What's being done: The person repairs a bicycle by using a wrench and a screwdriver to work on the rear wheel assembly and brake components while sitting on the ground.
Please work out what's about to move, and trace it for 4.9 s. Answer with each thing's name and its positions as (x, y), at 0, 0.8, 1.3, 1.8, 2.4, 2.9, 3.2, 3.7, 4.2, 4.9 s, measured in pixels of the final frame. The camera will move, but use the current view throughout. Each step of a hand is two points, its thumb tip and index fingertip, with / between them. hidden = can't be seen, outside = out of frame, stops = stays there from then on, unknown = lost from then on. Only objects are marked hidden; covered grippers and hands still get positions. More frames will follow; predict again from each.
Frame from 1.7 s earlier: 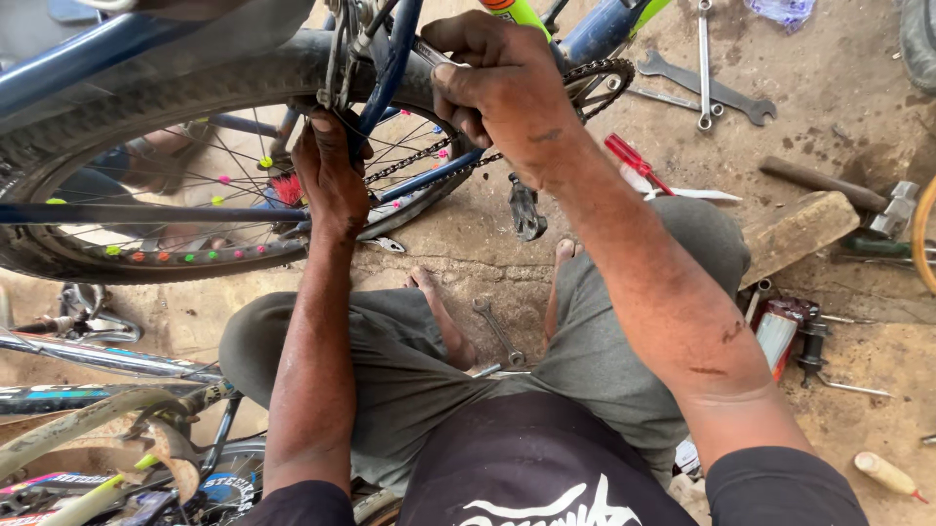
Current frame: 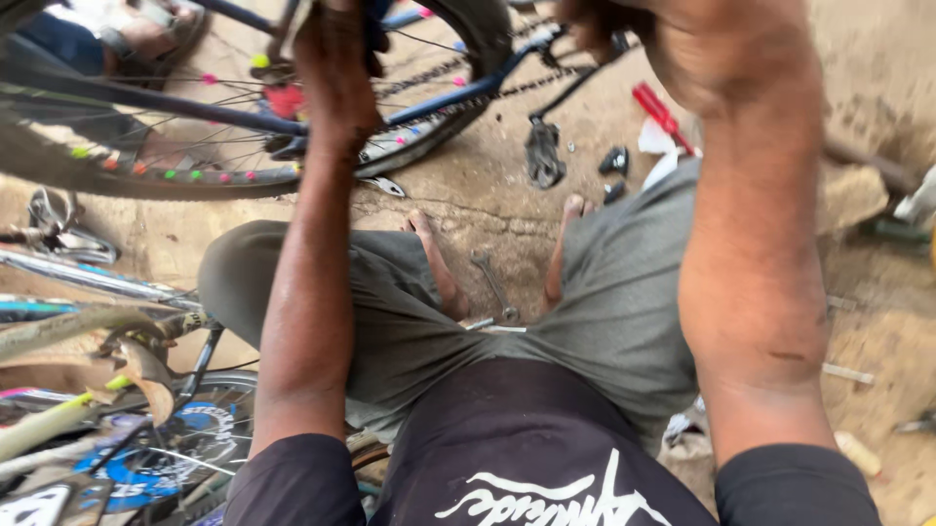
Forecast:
small silver wrench: hidden (345, 30) (330, 27) (411, 102) (518, 13) (429, 61) (441, 20) outside outside hidden
left hand: outside/(369, 19) (370, 16)/outside (397, 12)/outside outside outside/(356, 7) (359, 31)/(381, 64) (288, 17)/(331, 50) (287, 18)/(344, 28) (297, 13)/(349, 36) (339, 21)/(367, 24)

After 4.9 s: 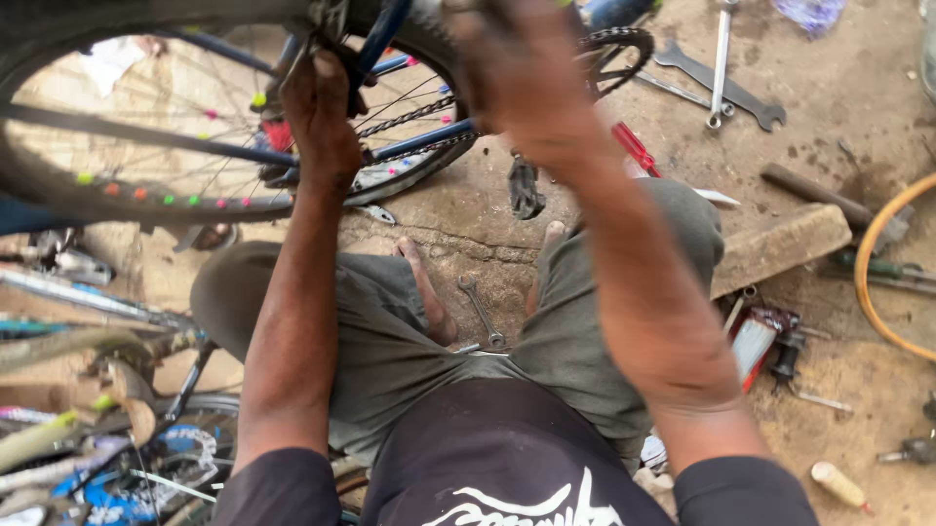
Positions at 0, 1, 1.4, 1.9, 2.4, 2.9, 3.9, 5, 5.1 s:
small silver wrench: hidden hidden (842, 172) (481, 176) (443, 172) (404, 168) hidden hidden hidden
red-handled screwdriver: (636, 150) (648, 158) (812, 146) (443, 154) (413, 143) (364, 140) (366, 134) hidden hidden
left hand: (320, 56)/(349, 59) (360, 51)/(374, 67) (320, 42)/(358, 48) (315, 51)/(351, 50) (316, 41)/(351, 49) (286, 22)/(353, 40) (328, 79)/(361, 98) (296, 41)/(352, 33) (295, 42)/(351, 30)
right hand: (479, 15)/(455, 32) (619, 155)/(630, 152) (734, 218)/(777, 158) (438, 209)/(453, 145) (390, 181)/(413, 126) (366, 180)/(365, 125) (367, 140)/(333, 147) (600, 117)/(605, 40) (622, 127)/(626, 48)

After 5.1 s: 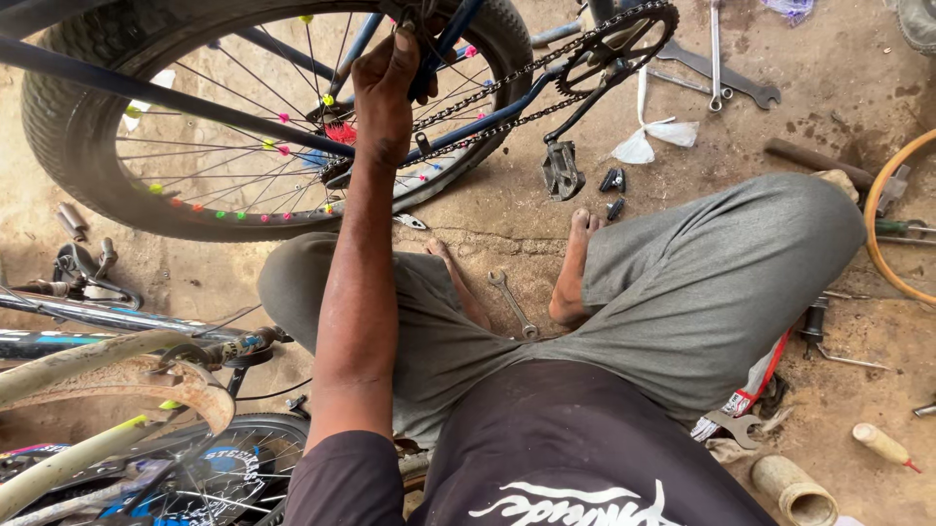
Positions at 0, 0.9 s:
right hand: (692, 90)/(691, 24) (580, 233)/(545, 202)

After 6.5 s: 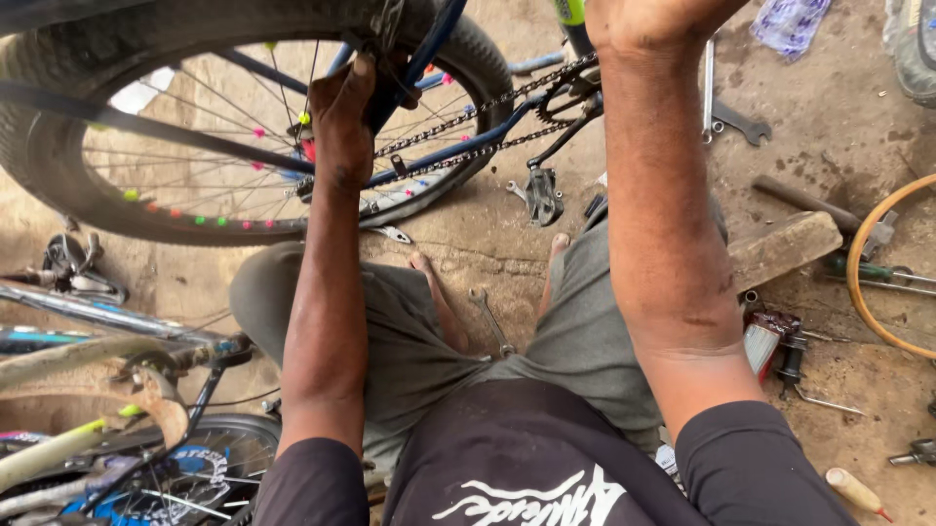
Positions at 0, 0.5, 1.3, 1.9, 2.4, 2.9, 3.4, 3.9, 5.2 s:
red-handled screwdriver: hidden hidden (541, 261) (470, 241) (675, 19) outside (527, 9) (525, 17) (456, 181)
left hand: (357, 54)/(404, 58) (360, 56)/(401, 58) (366, 54)/(407, 57) (369, 52)/(398, 91) (373, 62)/(408, 79) (381, 76)/(408, 85) (386, 76)/(412, 92) (382, 77)/(408, 95) (373, 53)/(412, 60)

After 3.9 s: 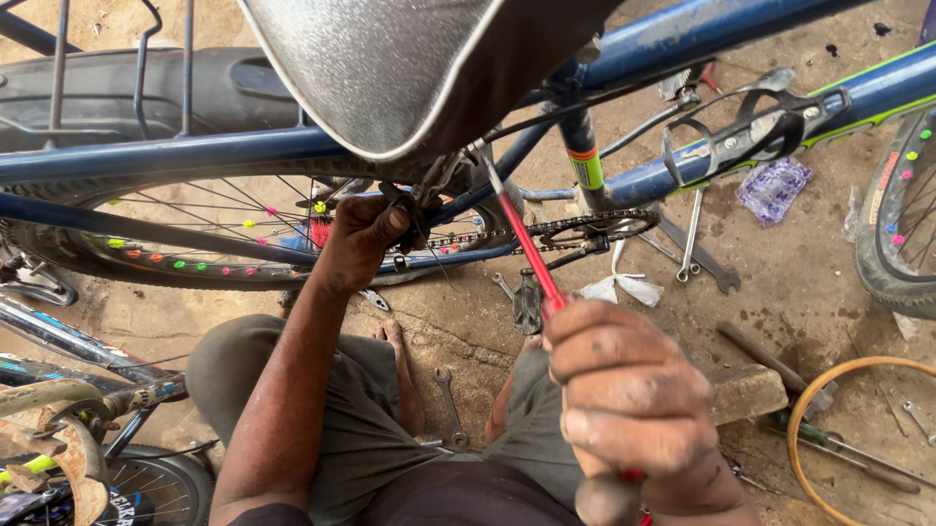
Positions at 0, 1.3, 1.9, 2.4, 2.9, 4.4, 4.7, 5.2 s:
small silver wrench: (505, 288) (505, 288) (505, 288) (505, 288) (505, 288) (423, 276) (395, 234) (368, 226)
red-handled screwdriver: (553, 300) (451, 325) (407, 339) stops
left hand: (400, 215)/(420, 225) (397, 194)/(431, 197) (406, 194)/(378, 165) (403, 186)/(394, 181) (390, 187)/(415, 183) (384, 170)/(417, 157) (376, 172)/(412, 176) (393, 155)/(413, 172)
right hand: (595, 521)/(581, 425) (408, 345)/(413, 330) (446, 302)/(448, 282) (506, 319)/(498, 303) (510, 298)/(517, 279) (432, 284)/(424, 277) (400, 235)/(394, 223) (361, 226)/(346, 215)

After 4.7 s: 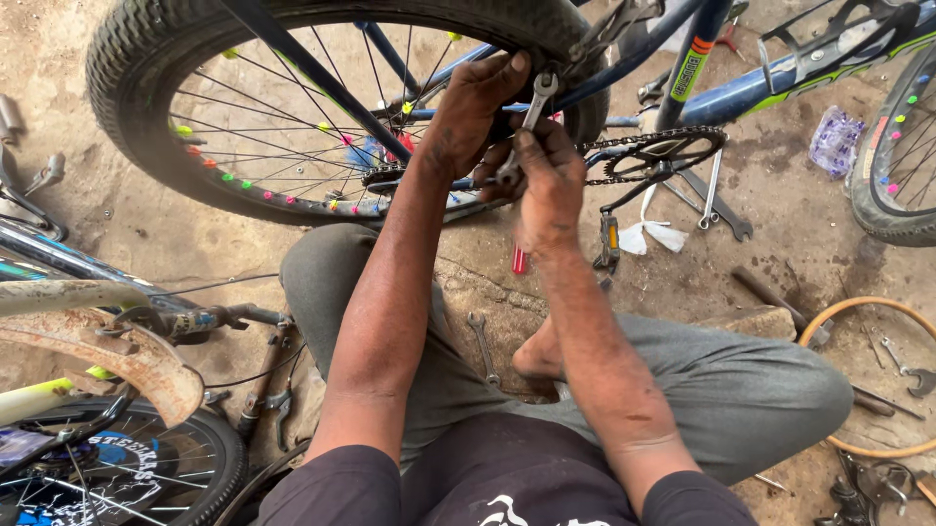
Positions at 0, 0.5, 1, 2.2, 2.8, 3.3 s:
small silver wrench: (528, 124) (516, 106) (577, 85) (514, 112) (520, 132) (539, 115)
left hand: (519, 57)/(541, 72) (507, 59)/(523, 80) (512, 56)/(535, 62) (503, 45)/(532, 65) (511, 49)/(533, 79) (509, 63)/(517, 70)
right hand: (526, 130)/(514, 121) (495, 113)/(476, 104) (577, 96)/(596, 90) (516, 85)/(533, 56) (531, 82)/(532, 62) (533, 82)/(557, 76)

